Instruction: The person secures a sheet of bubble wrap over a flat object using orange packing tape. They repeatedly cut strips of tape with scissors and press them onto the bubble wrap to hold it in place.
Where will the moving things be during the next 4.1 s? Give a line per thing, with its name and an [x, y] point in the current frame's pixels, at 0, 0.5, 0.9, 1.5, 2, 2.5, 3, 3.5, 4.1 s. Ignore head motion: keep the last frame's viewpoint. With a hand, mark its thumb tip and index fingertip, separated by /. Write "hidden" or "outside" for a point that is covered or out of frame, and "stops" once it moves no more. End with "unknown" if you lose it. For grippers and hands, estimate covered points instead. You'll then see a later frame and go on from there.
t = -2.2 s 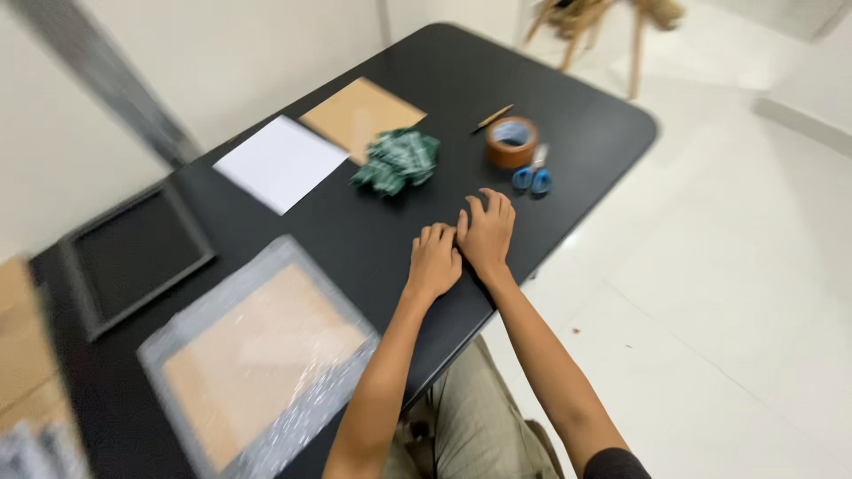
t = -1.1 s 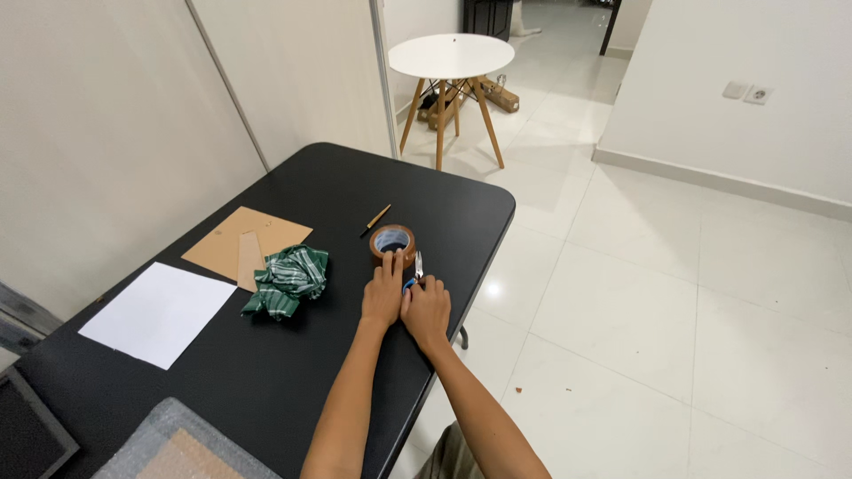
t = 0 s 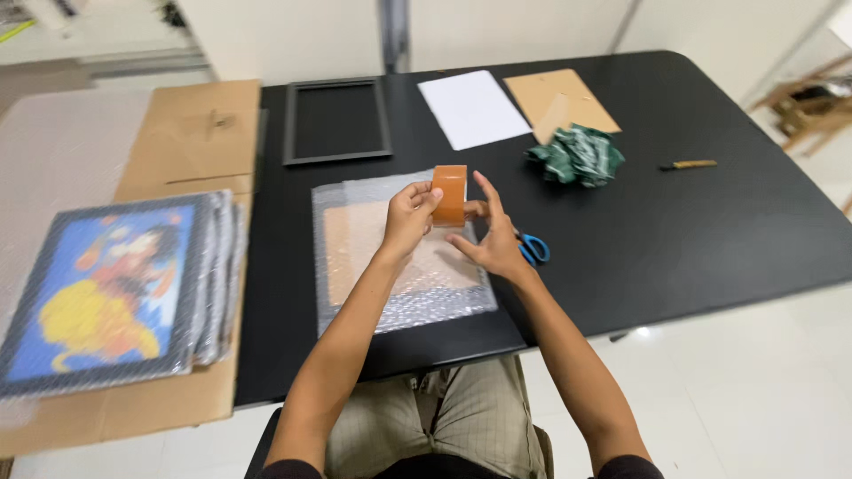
orange packing tape roll: [450, 194] [359, 181] [373, 180] [371, 174] [366, 178] [363, 176] [364, 178] [372, 183] [372, 186]
left hand: [439, 191]/[437, 186] [367, 208]/[345, 160] [354, 189]/[343, 160] [393, 214]/[373, 195] [397, 214]/[371, 207] [396, 211]/[367, 213] [396, 213]/[373, 209] [399, 216]/[376, 204] [404, 217]/[379, 205]
right hand: [446, 236]/[479, 171] [377, 211]/[384, 142] [405, 179]/[397, 145] [383, 201]/[386, 173] [390, 196]/[388, 194] [394, 195]/[390, 195] [402, 197]/[397, 198] [398, 198]/[405, 198] [402, 192]/[399, 193]

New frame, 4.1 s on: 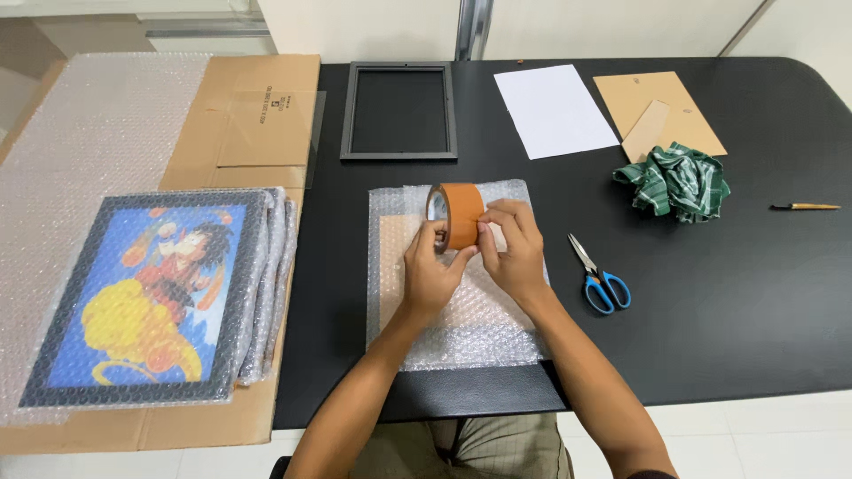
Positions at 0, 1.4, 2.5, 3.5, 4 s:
orange packing tape roll: [455, 216] [478, 236] [604, 296] [612, 308] [608, 308]
blue-handled scissors: [598, 275] [598, 275] [615, 295] [662, 303] [657, 298]
left hand: [480, 247]/[454, 230] [474, 213]/[470, 218] [623, 267]/[619, 274] [622, 310]/[631, 285] [621, 309]/[627, 283]
right hand: [485, 220]/[481, 221] [499, 212]/[496, 216] [616, 309]/[628, 300] [685, 334]/[680, 303] [679, 323]/[669, 302]

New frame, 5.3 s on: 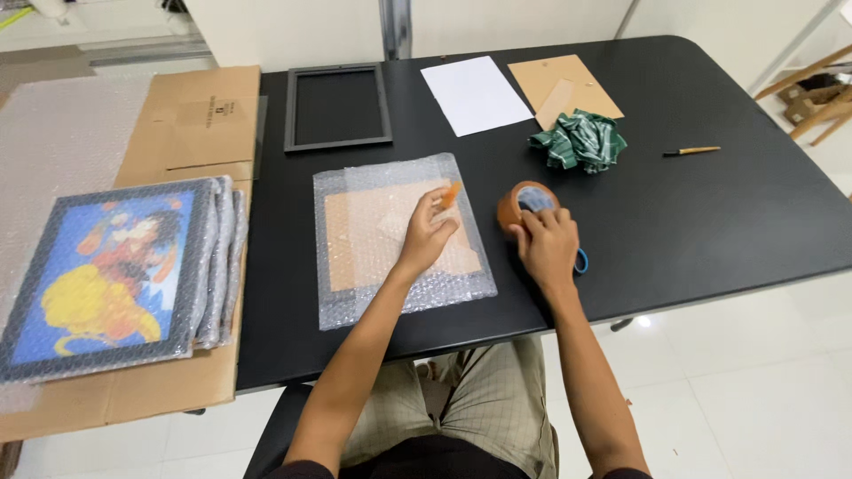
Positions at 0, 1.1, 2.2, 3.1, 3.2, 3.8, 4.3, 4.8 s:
orange tape strip: [450, 194] [459, 202] [468, 191] [451, 210] [451, 209] [449, 211] [455, 214] hidden
left hand: [454, 222]/[446, 192] [436, 239]/[423, 214] [433, 229]/[442, 220] [441, 229]/[440, 210] [441, 228]/[441, 208] [443, 228]/[447, 219] [439, 228]/[449, 216] [489, 224]/[487, 190]
right hand: [514, 225]/[523, 214] [459, 218]/[468, 203] [472, 199]/[476, 192] [461, 211]/[461, 212] [461, 211]/[461, 212] [467, 212]/[464, 212] [465, 211]/[474, 206] [512, 229]/[518, 215]

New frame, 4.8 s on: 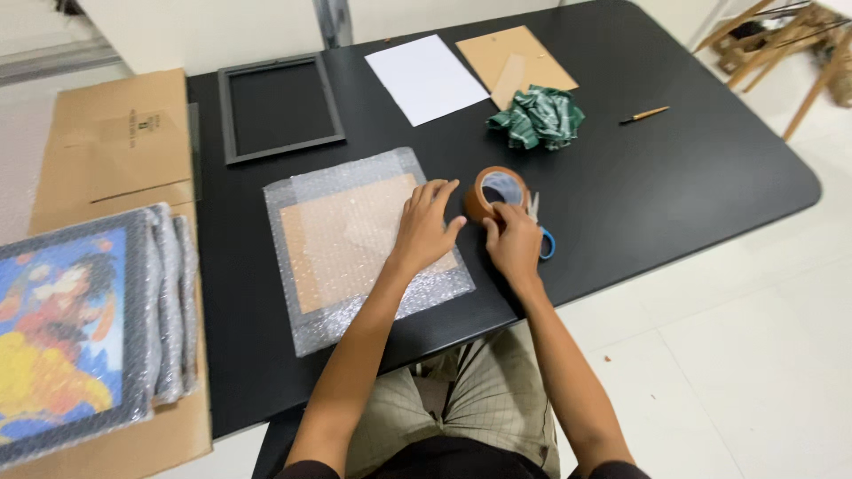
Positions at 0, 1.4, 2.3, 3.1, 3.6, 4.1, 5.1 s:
orange packing tape roll: [497, 197] [491, 226] [489, 224] [488, 224] [490, 226] stops
blue-handled scissors: [538, 229] [538, 229] [538, 229] [536, 225] [548, 213] [548, 223] [541, 218]
left hand: [462, 221]/[456, 184] [492, 225]/[490, 222] [498, 217]/[493, 217] [496, 205]/[490, 212] [494, 206]/[491, 215] [498, 238]/[500, 208] [493, 248]/[500, 209]
right hand: [486, 221]/[490, 206] [505, 224]/[506, 226] [502, 217]/[504, 220] [529, 234]/[550, 227] [551, 236]/[560, 226] [563, 245]/[561, 211] [559, 233]/[551, 212]

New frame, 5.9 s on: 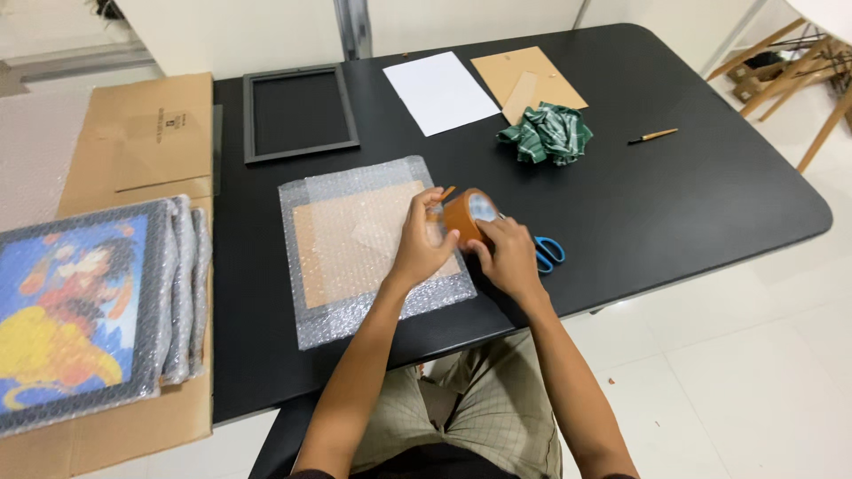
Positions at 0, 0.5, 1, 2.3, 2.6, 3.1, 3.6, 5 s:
orange packing tape roll: [471, 218] [500, 197] [500, 197] [500, 197] [500, 197] [499, 200] [497, 228] [496, 226]
orange tape strip: [446, 193] [423, 207] [428, 159] [413, 181] stops
left hand: [456, 231]/[441, 198] [412, 236]/[421, 208] [414, 224]/[409, 199] [425, 206]/[413, 198] [430, 207]/[414, 190] [458, 229]/[451, 194] [501, 237]/[500, 218] [501, 210]/[503, 196]
right hand: [469, 242]/[474, 224] [431, 204]/[433, 196] [436, 163]/[436, 162] [427, 182]/[426, 181] [427, 174]/[434, 161] [485, 216]/[492, 205] [497, 248]/[503, 236] [510, 213]/[511, 214]

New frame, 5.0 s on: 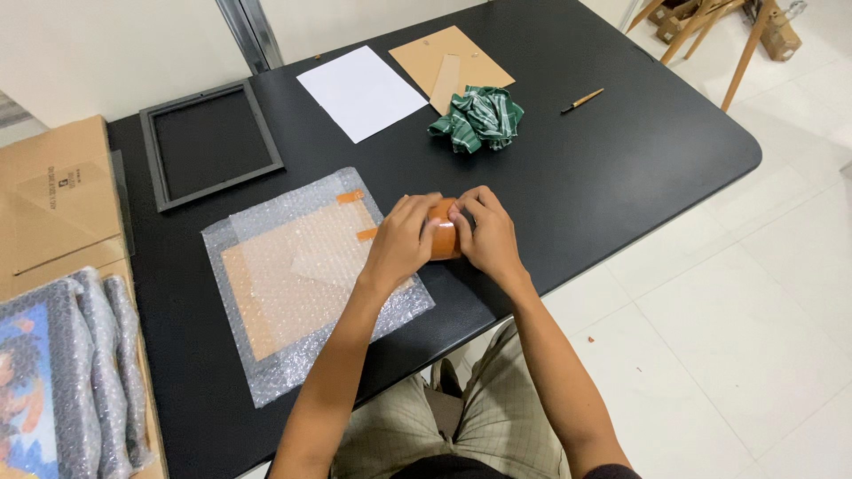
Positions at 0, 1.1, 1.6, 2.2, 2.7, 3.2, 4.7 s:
blue-handled scissors: [484, 234] [484, 234] [484, 234] [519, 224] [489, 223] [491, 225] [489, 242]
left hand: [441, 216]/[441, 200] [446, 214]/[439, 208] [443, 211]/[445, 211] [453, 245]/[450, 218] [453, 248]/[450, 222] [454, 249]/[448, 216] [369, 293]/[329, 240]
right hand: [453, 215]/[454, 216] [454, 211]/[454, 214] [492, 212]/[504, 186] [532, 247]/[529, 223] [506, 240]/[497, 214] [507, 231]/[498, 215] [416, 238]/[416, 240]

